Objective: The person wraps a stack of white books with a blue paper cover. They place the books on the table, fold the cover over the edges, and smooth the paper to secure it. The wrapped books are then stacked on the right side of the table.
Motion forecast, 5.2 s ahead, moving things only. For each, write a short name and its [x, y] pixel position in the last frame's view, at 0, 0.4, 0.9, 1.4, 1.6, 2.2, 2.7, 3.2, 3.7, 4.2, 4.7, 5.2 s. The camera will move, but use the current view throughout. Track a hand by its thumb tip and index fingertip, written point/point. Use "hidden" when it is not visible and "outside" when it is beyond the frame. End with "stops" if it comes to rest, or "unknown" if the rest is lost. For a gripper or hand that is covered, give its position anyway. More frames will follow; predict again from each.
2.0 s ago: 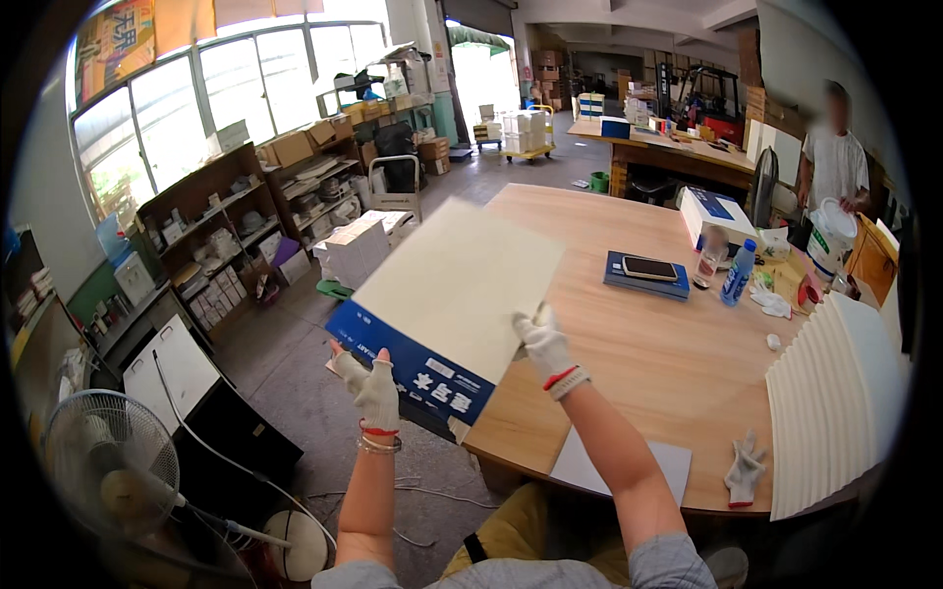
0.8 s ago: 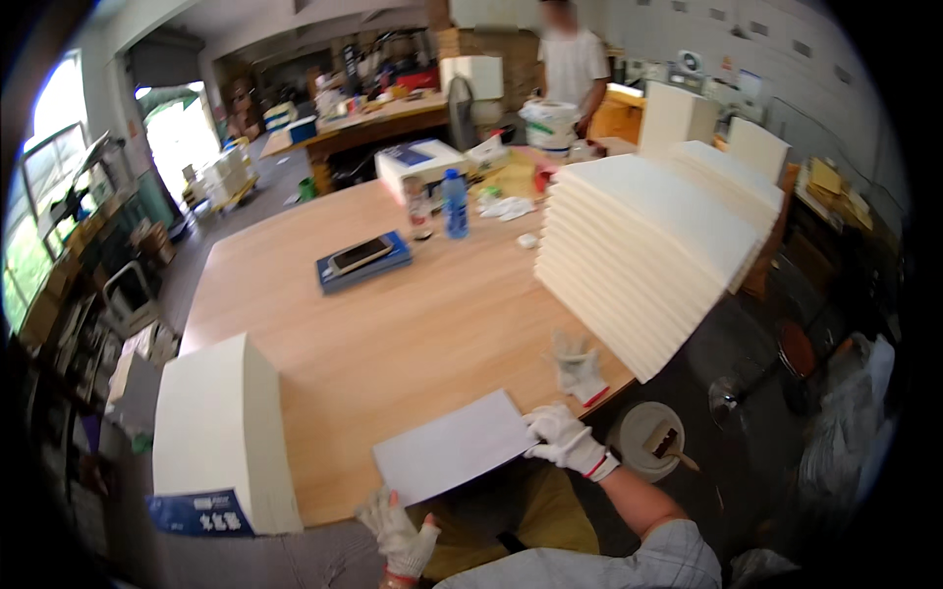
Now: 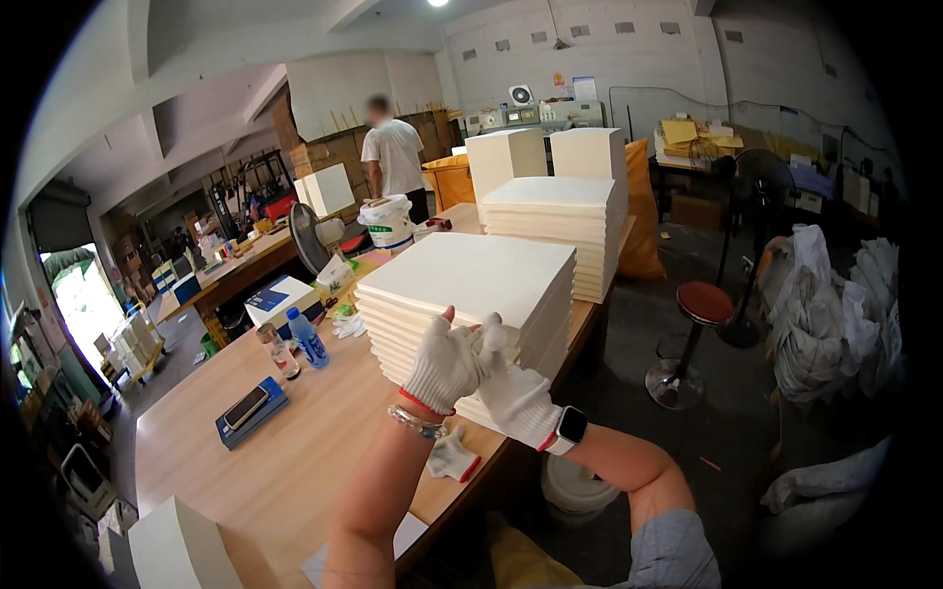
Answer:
white paper pad: [471, 272] [468, 263] [449, 261] [318, 457] [318, 497] [316, 498] [319, 498] [315, 497] [311, 494] stops
loose white work glove with red cuff: [451, 456] [451, 456] [451, 456] [451, 456] [451, 456] [451, 456] [451, 456] [451, 456] [451, 456] [451, 456] [451, 456] [431, 510]
blue paper cover strip with white back: [401, 536] [401, 536] [401, 536] [401, 536] [401, 536] [401, 536] [401, 536] [401, 536] [391, 556] [352, 541] [360, 533] [362, 540]
left hand: [447, 305]/[491, 317] [438, 266]/[472, 285] [414, 284]/[430, 286] [278, 506]/[279, 483] [285, 537]/[285, 524] [291, 551]/[281, 549] outside/[311, 582] outside/[304, 575] outside/[330, 554] [315, 561]/[308, 566] [317, 556]/[354, 510] [319, 554]/[363, 515]
right hand: [483, 391]/[490, 377] [479, 386]/[489, 380] [471, 383]/[484, 365] [384, 418]/[378, 431] [368, 473]/[374, 473] [367, 475]/[373, 471] [366, 479]/[374, 471] [359, 478]/[368, 473] [369, 502]/[377, 501] [372, 513]/[384, 502] [380, 476]/[384, 459] [398, 492]/[386, 477]

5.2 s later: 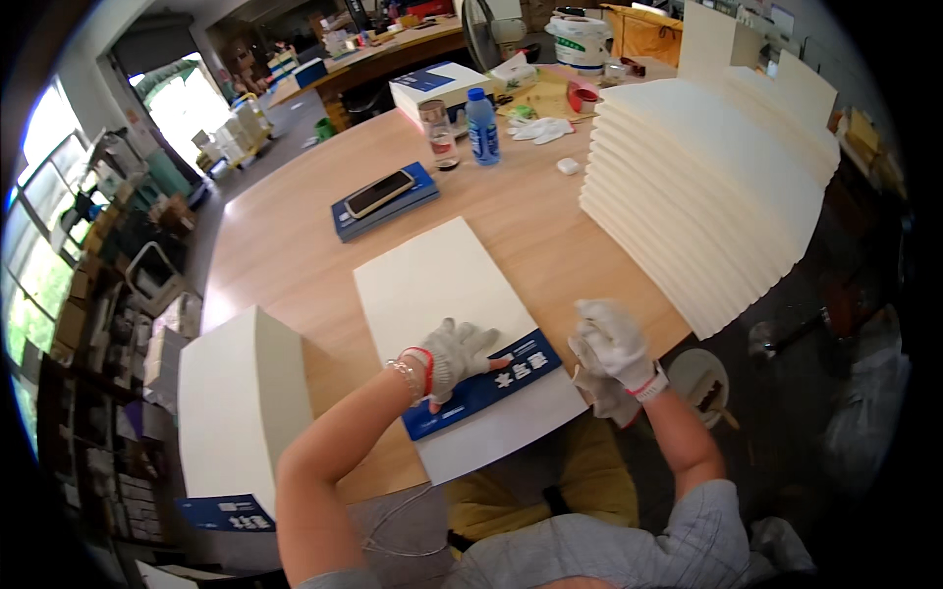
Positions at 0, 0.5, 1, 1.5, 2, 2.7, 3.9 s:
loose white work glove with red cuff: [604, 390] [617, 394] [594, 437] [604, 430] [679, 321] [428, 456] [620, 313]
left hand: [435, 403]/[507, 364] [433, 406]/[507, 362] [436, 404]/[508, 363] [431, 404]/[502, 363] [434, 403]/[506, 362] [470, 384]/[508, 341] [446, 395]/[475, 407]
right hand: [572, 353]/[567, 330] [619, 371]/[610, 354] [605, 404]/[609, 386] [635, 429]/[632, 424] [708, 305]/[704, 294] [442, 447]/[432, 434] [511, 279]/[506, 295]

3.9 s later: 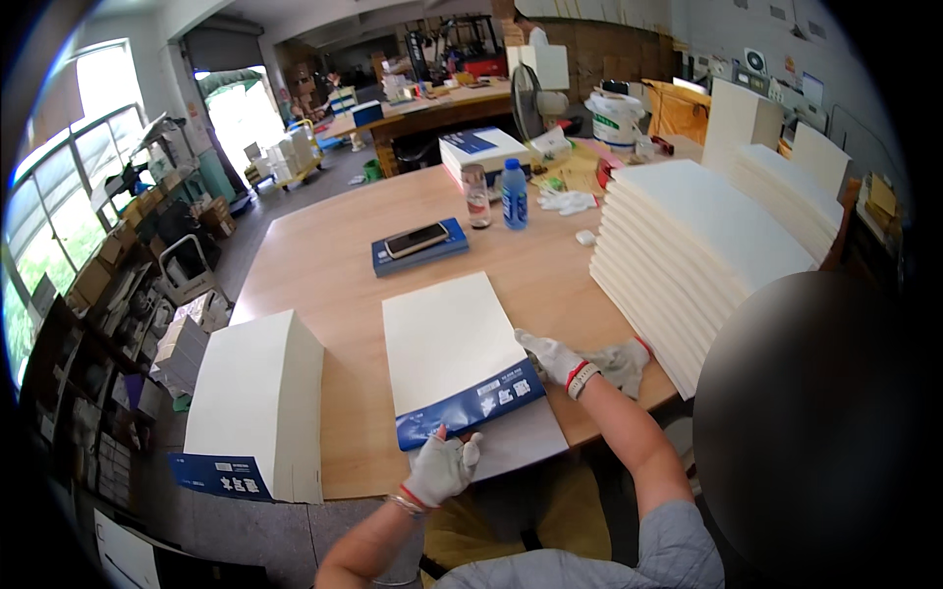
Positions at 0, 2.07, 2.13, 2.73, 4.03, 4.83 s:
white paper pad: [454, 353] [250, 383] stops
white paper pad: [719, 218] [719, 218] [719, 218] [740, 220] [720, 203] [474, 357]
blue paper cover strip with white back: [470, 406] hidden hidden hidden hidden [225, 465]
left hand: [450, 419]/[473, 434] [643, 307]/[651, 299] [685, 279]/[693, 285] [736, 211]/[745, 244] [699, 212]/[713, 220] [412, 384]/[418, 379]
right hand: [525, 330]/[520, 345] [692, 337]/[710, 316] [706, 340]/[724, 324] [714, 399]/[731, 381] [695, 415]/[699, 399] [534, 358]/[537, 361]

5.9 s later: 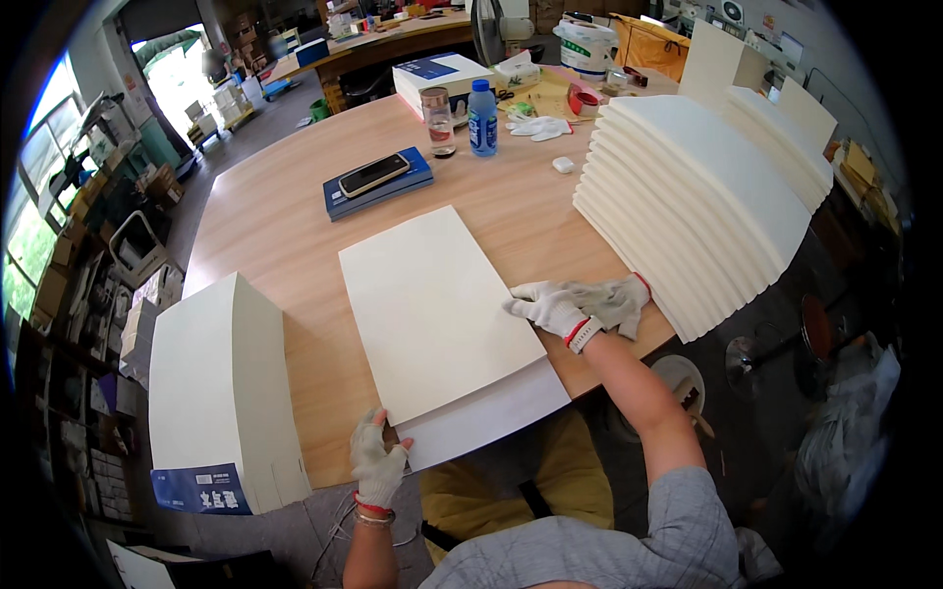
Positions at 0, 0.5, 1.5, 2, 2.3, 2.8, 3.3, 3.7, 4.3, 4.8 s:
loose white work glove with red cuff: [614, 302] [614, 302] [614, 302] [614, 302] [614, 302] [614, 302] [614, 302] [579, 328] [441, 413] [615, 313]
blue paper cover strip with white back: [485, 414] [485, 414] [472, 417] [469, 412] [466, 412] [455, 373] [460, 365] [463, 372] [472, 367] [472, 365]
left hand: [406, 444]/[382, 413] [408, 445]/[383, 414] [538, 410]/[530, 391] [535, 400]/[527, 395] [521, 415]/[519, 387] [403, 397]/[389, 401] [413, 381]/[470, 334] [415, 393]/[492, 358] [417, 390]/[489, 358] [426, 381]/[435, 357]
right hand: [504, 304]/[509, 294] [503, 308]/[516, 304] [505, 336]/[503, 334] [504, 335]/[505, 333] [504, 333]/[502, 333] [500, 352]/[512, 336] [505, 331]/[520, 312] [581, 324]/[570, 321] [445, 414]/[436, 409] [519, 304]/[525, 311]

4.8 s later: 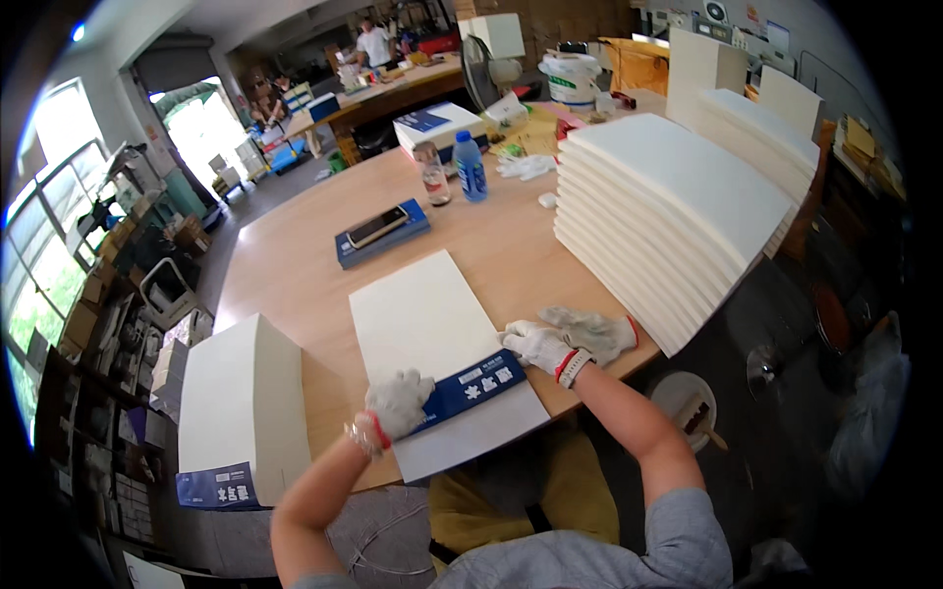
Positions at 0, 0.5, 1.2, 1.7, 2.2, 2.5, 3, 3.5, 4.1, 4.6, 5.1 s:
white paper pad: [430, 336] [409, 331] [213, 438] [210, 404] stops
white paper pad: [688, 177] [688, 177] [688, 177] [688, 177] [688, 177] [688, 177] [688, 177] [690, 168] [665, 153] [628, 163] [442, 338]
blue paper cover strip with white back: [460, 392] [428, 381] [229, 486] [209, 489] stops
left hand: [421, 407]/[429, 386] [413, 391]/[417, 408] [207, 485]/[183, 501] [205, 505]/[177, 512] [435, 405]/[445, 390] [438, 400]/[440, 384] [667, 202]/[689, 225] [673, 168]/[696, 202] [656, 171]/[670, 176] [545, 175]/[577, 186] [380, 376]/[389, 360]
right hand: [503, 334]/[511, 340] [465, 298]/[463, 303] [251, 392]/[267, 385] [282, 398]/[287, 383] [462, 489]/[463, 471] [472, 496]/[470, 479] [674, 305]/[685, 285] [669, 304]/[680, 300] [673, 304]/[685, 300] [675, 314]/[683, 284] [510, 327]/[513, 331]

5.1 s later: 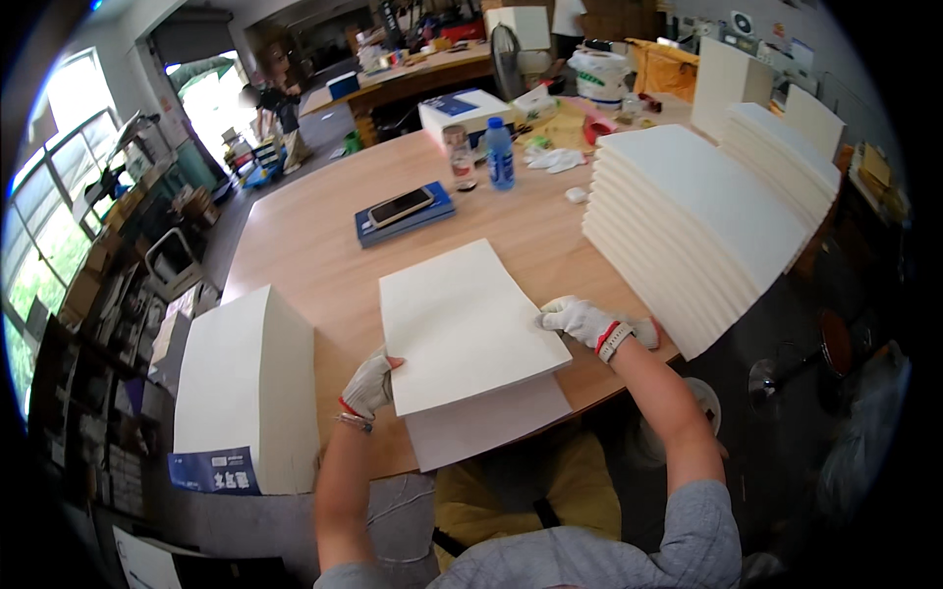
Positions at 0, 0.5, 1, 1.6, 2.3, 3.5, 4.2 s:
blue paper cover strip with white back: [489, 423] [489, 423] [489, 423] [489, 423] [489, 423] [486, 381] [490, 386]
left hand: [402, 359]/[411, 343] [398, 368]/[398, 367] [406, 361]/[405, 358] [418, 446]/[400, 416] [417, 447]/[400, 418] [421, 402]/[414, 398] [442, 386]/[505, 362]
right hand: [536, 318]/[538, 322] [523, 326]/[522, 328] [531, 325]/[532, 323] [527, 332]/[528, 327] [525, 336]/[530, 327] [519, 378]/[531, 369] [530, 338]/[542, 327]

